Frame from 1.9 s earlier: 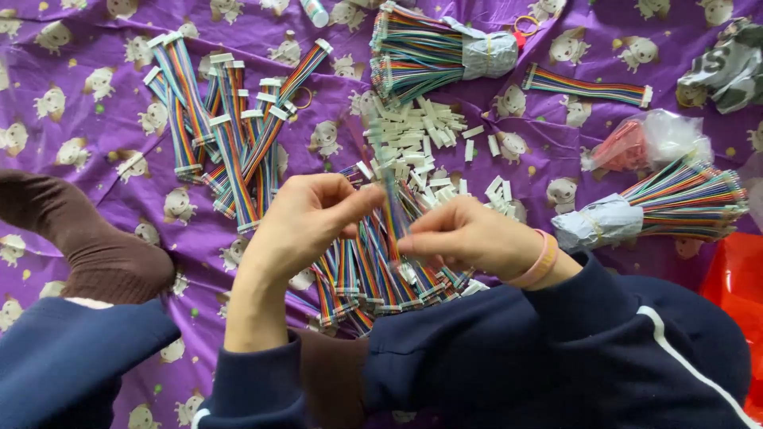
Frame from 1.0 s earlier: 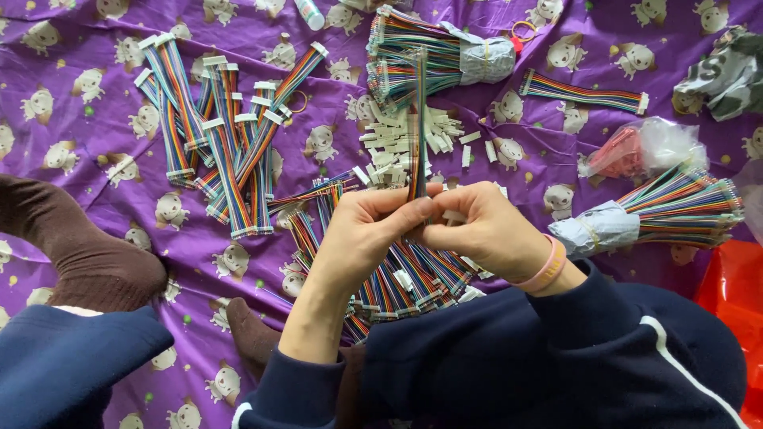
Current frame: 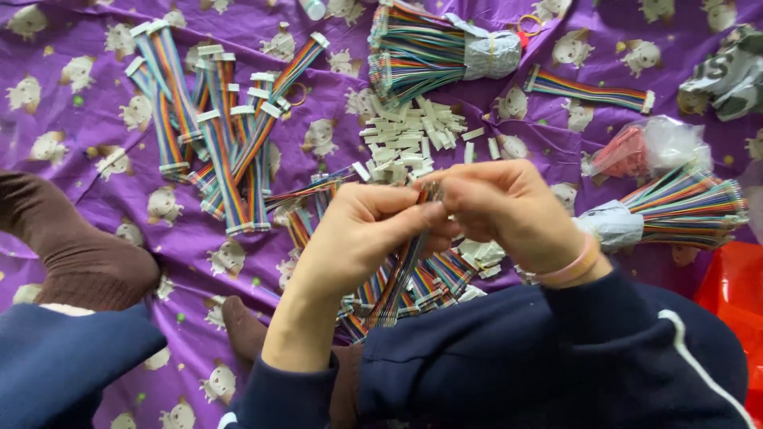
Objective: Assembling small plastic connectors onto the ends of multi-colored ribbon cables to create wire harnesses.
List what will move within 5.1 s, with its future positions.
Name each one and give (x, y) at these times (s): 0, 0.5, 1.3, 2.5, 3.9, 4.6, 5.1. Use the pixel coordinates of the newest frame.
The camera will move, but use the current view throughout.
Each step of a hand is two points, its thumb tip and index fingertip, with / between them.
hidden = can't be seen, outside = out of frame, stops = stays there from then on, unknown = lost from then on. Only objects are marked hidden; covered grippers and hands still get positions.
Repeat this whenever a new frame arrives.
rainbow ribbon cable: (405, 256) (399, 256) (406, 256) (411, 260) (400, 257) (376, 241) (367, 258)
handful of white connectors: hidden (491, 192) (486, 186) hidden hidden (466, 203) (454, 242)
left hand: (436, 209)/(451, 210) (436, 211)/(449, 203) (439, 213)/(455, 207) (450, 204)/(463, 211) (437, 204)/(451, 202) (409, 199)/(420, 203) (412, 227)/(425, 231)
right hand: (453, 192)/(424, 189) (443, 198)/(437, 190) (449, 195)/(433, 181) (447, 175)/(437, 187) (453, 186)/(434, 186) (466, 186)/(434, 162) (435, 225)/(416, 203)

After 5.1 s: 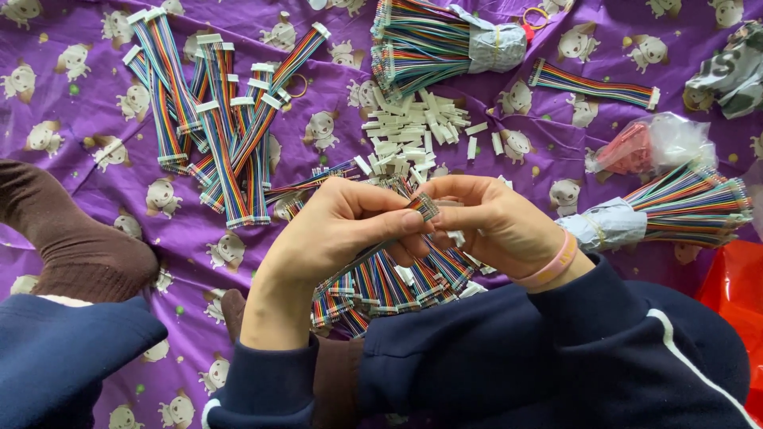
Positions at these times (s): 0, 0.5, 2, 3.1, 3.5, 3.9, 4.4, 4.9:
rainbow ribbon cable: (370, 251) (402, 225) (400, 223) (399, 221) (399, 221) (399, 220) (397, 216) (363, 249)
handful of white connectors: (457, 236) (472, 234) (466, 206) (468, 206) (467, 207) (466, 208) (462, 205) (474, 199)
left hand: (415, 220)/(428, 224) (406, 241)/(409, 256) (402, 236)/(405, 251) (407, 236)/(410, 247) (403, 235)/(409, 246) (406, 235)/(409, 249) (404, 230)/(410, 242) (396, 208)/(406, 211)
right hand: (438, 218)/(418, 197) (441, 212)/(412, 191) (429, 223)/(415, 208) (431, 223)/(415, 205) (427, 228)/(415, 210) (425, 223)/(414, 209) (419, 219)/(411, 203) (436, 213)/(422, 195)

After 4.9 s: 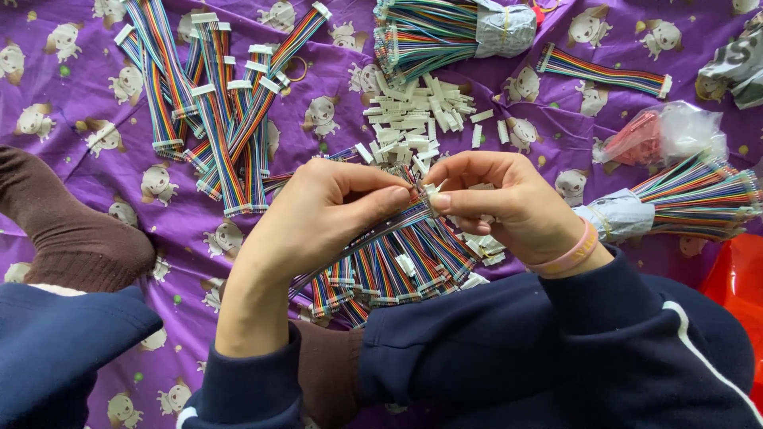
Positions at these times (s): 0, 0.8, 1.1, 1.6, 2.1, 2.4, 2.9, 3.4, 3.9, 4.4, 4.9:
rainbow ribbon cable: (367, 240) (360, 251) (361, 248) (360, 249) (374, 242) (366, 251) (397, 225) (413, 199) (407, 207) (294, 206) (287, 203)
handful of white connectors: (483, 191) (478, 193) (481, 203) (482, 206) (481, 204) (481, 205) (482, 203) (478, 190) (472, 193) (469, 197) (477, 190)
left hand: (402, 199)/(413, 202) (397, 208)/(407, 212) (399, 206)/(409, 207) (398, 206)/(410, 205) (401, 209)/(409, 203) (405, 212)/(403, 215) (406, 206)/(410, 217) (414, 209)/(395, 230) (406, 201)/(404, 205) (402, 205)/(406, 203) (405, 195)/(407, 196)
right hand: (443, 204)/(429, 185) (440, 210)/(423, 191) (442, 207)/(425, 188) (441, 207)/(424, 188) (442, 208)/(426, 189) (440, 209)/(425, 193) (440, 203)/(426, 187) (439, 203)/(433, 185) (434, 207)/(432, 188) (428, 217)/(432, 197) (438, 202)/(433, 185)

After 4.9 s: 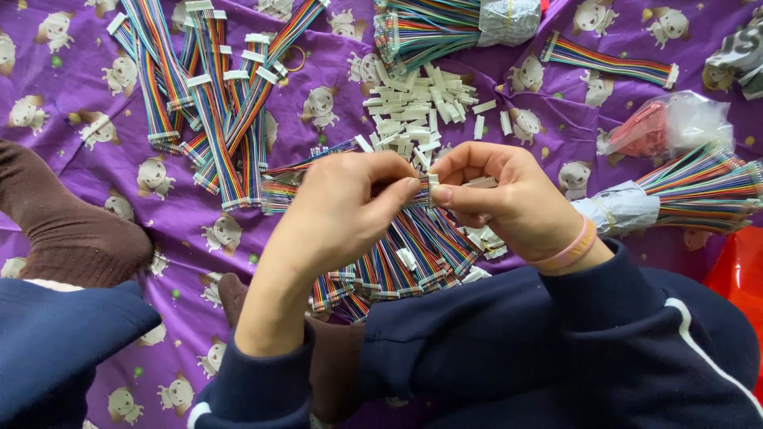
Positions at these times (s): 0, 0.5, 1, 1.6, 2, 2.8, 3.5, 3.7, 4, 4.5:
rainbow ribbon cable: (292, 197) (298, 199) (300, 190) (304, 204) (316, 208) (416, 210) (417, 199) (415, 198) (338, 168) (202, 114)
white plastic connector: (434, 187) (434, 181) (432, 186) (433, 182) (437, 180) (444, 192) (434, 188) (429, 187) (367, 147) (244, 67)
handful of white connectors: (480, 184) (482, 181) (478, 186) (482, 185) (483, 201) (493, 210) (484, 198) (481, 185) hidden hidden
left hand: (410, 188)/(411, 189) (420, 196)/(410, 202) (407, 191)/(408, 198) (415, 191)/(414, 200) (419, 195)/(412, 199) (418, 190)/(412, 204) (415, 188)/(409, 199) (412, 187)/(408, 193) (234, 104)/(189, 54) (374, 199)/(369, 196)
right hand: (441, 196)/(437, 179) (443, 192)/(437, 174) (440, 196)/(434, 177) (441, 192)/(434, 173) (446, 186)/(437, 168) (454, 188)/(434, 177) (447, 195)/(431, 178) (440, 195)/(428, 178) (447, 218)/(454, 223) (427, 262)/(450, 258)

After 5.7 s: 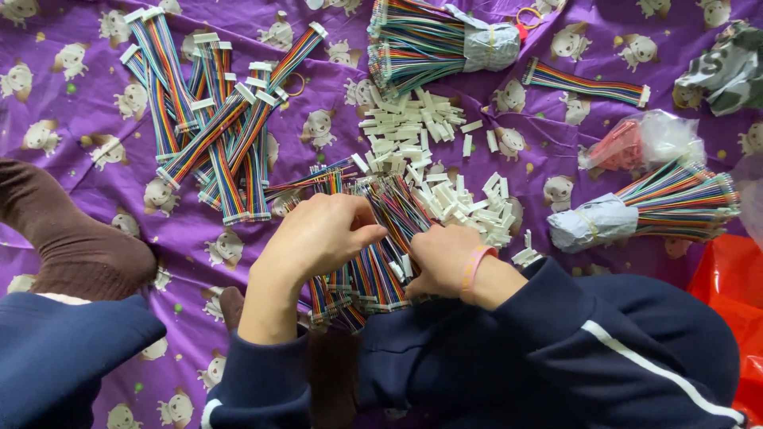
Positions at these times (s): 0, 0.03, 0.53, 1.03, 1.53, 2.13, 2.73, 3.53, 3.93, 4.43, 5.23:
white plastic connector: (397, 271) (397, 271) (394, 266) (391, 261) (387, 257) (395, 230) hidden hidden hidden hidden hidden
rainbow ribbon cable: hidden hidden hidden hidden hidden hidden (334, 216) (365, 209) (367, 206) (372, 153) (344, 177)
left hand: (381, 232)/(370, 234) (382, 233)/(369, 236) (403, 251)/(397, 254) (399, 263)/(396, 261) (389, 269)/(377, 252) (397, 262)/(411, 226) (316, 269)/(311, 254) (356, 225)/(350, 228) (384, 224)/(377, 239) (394, 213)/(407, 206) (337, 157)/(359, 152)
right hand: (412, 293)/(432, 272) (412, 291)/(432, 271) (415, 288)/(432, 266) (440, 211)/(445, 219) (414, 267)/(415, 259) (394, 213)/(393, 235) (389, 208)/(373, 215) (401, 219)/(399, 223) (384, 266)/(401, 247) (399, 243)/(415, 258) (390, 238)/(389, 256)

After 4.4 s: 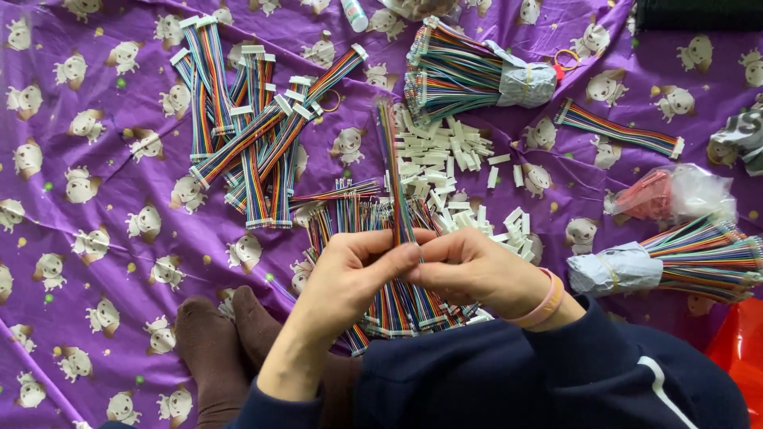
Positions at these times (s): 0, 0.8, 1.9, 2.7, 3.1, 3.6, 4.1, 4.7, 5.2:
rainbow ribbon cable: (396, 185) (365, 205) (395, 292) (398, 305) (404, 314) (405, 317) (405, 314) (402, 316) (405, 323)
left hand: (412, 248)/(425, 241) (361, 186)/(383, 181) (424, 246)/(442, 242) (428, 257)/(443, 262) (433, 261)/(448, 266) (431, 264)/(448, 265) (431, 265)/(449, 266) (430, 270)/(449, 271) (437, 271)/(451, 280)
right hand: (413, 277)/(428, 296) (404, 271)/(401, 289) (453, 219)/(426, 218) (437, 242)/(421, 239) (439, 241)/(419, 241) (432, 247)/(417, 248) (432, 248)/(420, 248) (430, 258)/(424, 257) (429, 246)/(419, 245)

